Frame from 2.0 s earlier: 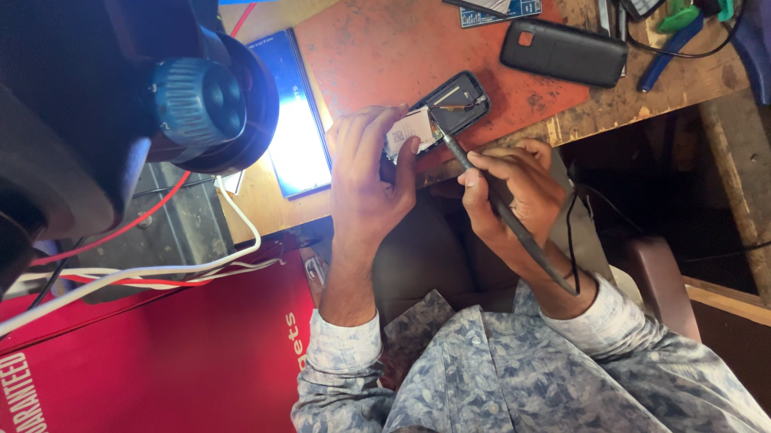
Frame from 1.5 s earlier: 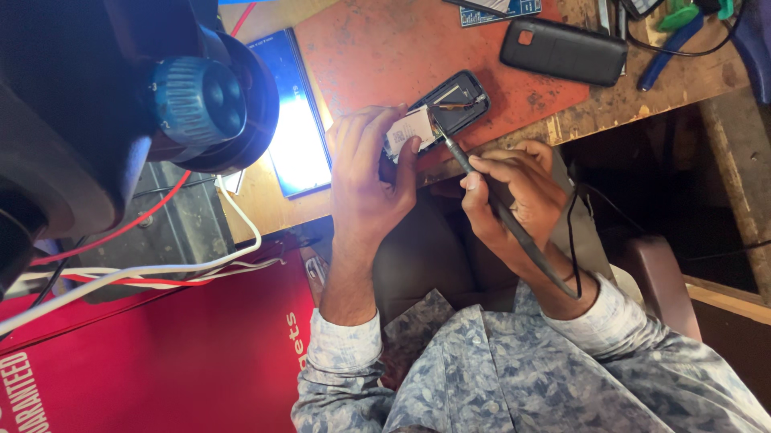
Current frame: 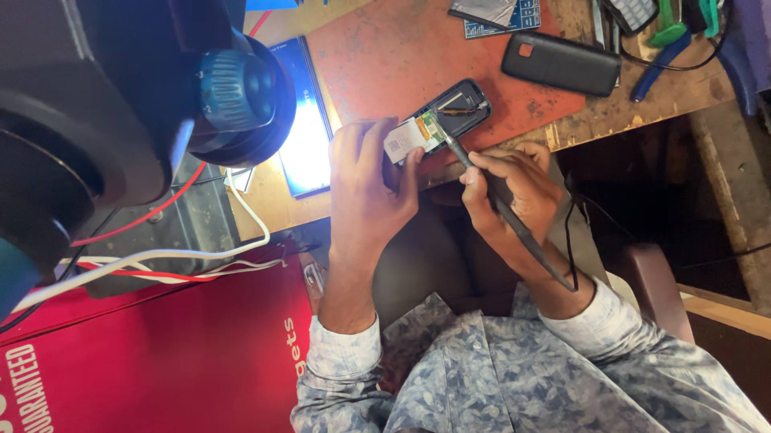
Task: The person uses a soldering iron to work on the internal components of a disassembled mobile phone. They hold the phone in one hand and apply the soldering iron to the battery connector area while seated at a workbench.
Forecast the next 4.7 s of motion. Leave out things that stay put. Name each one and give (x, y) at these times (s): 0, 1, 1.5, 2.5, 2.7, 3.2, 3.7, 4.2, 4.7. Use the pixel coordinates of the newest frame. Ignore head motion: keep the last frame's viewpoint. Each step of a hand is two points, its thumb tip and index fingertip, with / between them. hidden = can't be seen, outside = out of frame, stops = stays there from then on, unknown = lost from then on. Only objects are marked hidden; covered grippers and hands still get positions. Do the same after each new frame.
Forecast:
black soldering iron: (505, 210) (520, 191) (556, 168) (549, 174) (552, 173) (552, 175) (551, 176) stops
left hand: (414, 152)/(391, 120) (425, 155)/(404, 121) (428, 154)/(411, 117) (428, 154)/(411, 115) (428, 153)/(410, 115) (429, 154)/(411, 117) (428, 156)/(410, 118) (425, 164)/(406, 126) (421, 162)/(402, 126)
right hand: (470, 173)/(472, 159) (484, 158)/(483, 134) (481, 137)/(478, 124) (478, 139)/(476, 127) (480, 138)/(480, 127) (481, 140)/(480, 129) (482, 140)/(480, 130) (472, 144)/(472, 132) (473, 147)/(474, 134)

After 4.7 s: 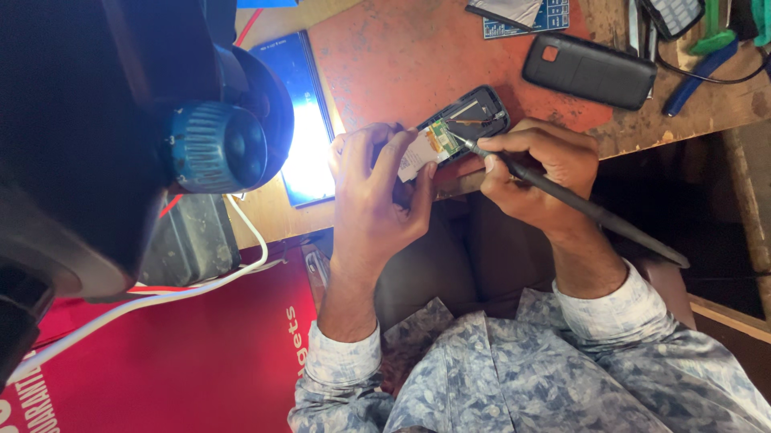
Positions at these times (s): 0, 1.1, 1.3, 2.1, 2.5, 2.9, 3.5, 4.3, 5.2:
left hand: (429, 168)/(409, 132) (435, 165)/(439, 128) (428, 173)/(439, 127) (433, 164)/(431, 131) stops
right hand: (486, 153)/(489, 139) (502, 151)/(501, 136) (505, 151)/(505, 137) (497, 149)/(499, 137) (494, 149)/(497, 135) (494, 151)/(494, 136) (485, 151)/(490, 139) (482, 153)/(486, 140) (487, 149)/(490, 136)

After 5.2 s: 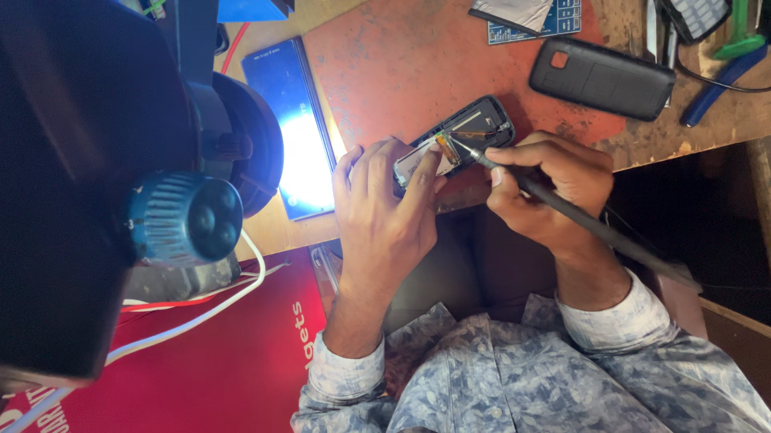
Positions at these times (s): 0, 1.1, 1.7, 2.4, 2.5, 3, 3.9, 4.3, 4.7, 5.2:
left hand: (435, 181)/(431, 147) (449, 185)/(405, 143) (450, 177)/(410, 132) (452, 176)/(412, 134) (452, 176)/(412, 134) (454, 179)/(412, 137) (456, 181)/(413, 136) (453, 179)/(411, 136) (452, 180)/(415, 139) (451, 182)/(418, 142)

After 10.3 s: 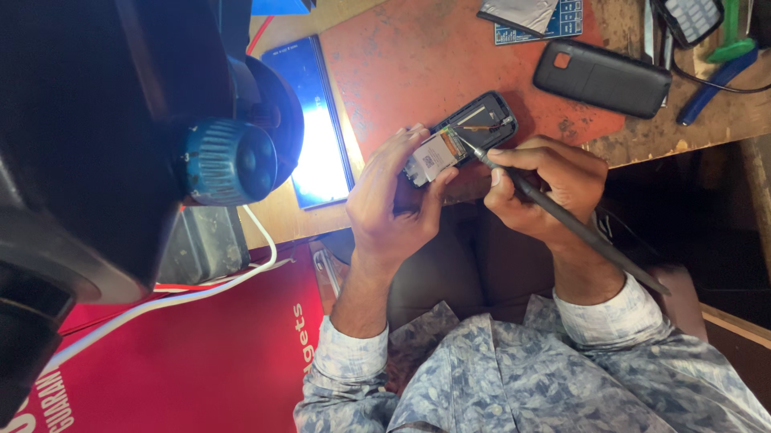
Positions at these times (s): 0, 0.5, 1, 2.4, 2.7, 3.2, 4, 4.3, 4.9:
black soldering iron: (564, 216) (563, 215) (563, 214) (559, 213) (559, 214) (566, 204) (565, 208) (557, 205) (678, 226)
right hand: (491, 163)/(497, 150) (491, 163)/(498, 150) (491, 162)/(494, 150) (489, 165)/(493, 151) (489, 165)/(492, 151) (498, 158)/(504, 145) (493, 157)/(495, 147) (490, 158)/(492, 145) (675, 202)/(678, 194)

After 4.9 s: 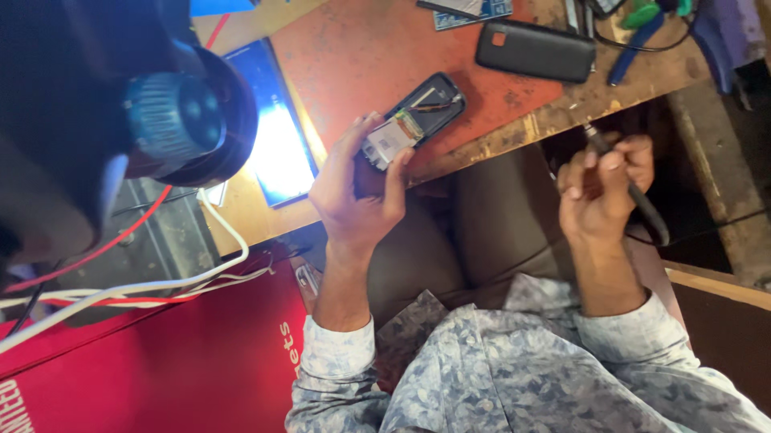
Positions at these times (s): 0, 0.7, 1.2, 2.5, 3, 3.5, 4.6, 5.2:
black soldering iron: (626, 180) (642, 179) (625, 185) (540, 128) (537, 139) stops
left hand: (403, 149)/(369, 120) (406, 152)/(373, 124) (407, 153)/(374, 124) (417, 152)/(378, 116) stops
right hand: (619, 158)/(623, 152) (625, 151)/(636, 153) (606, 163)/(619, 167) (470, 119)/(473, 111) (463, 128)/(468, 121) (458, 128)/(465, 121) stops

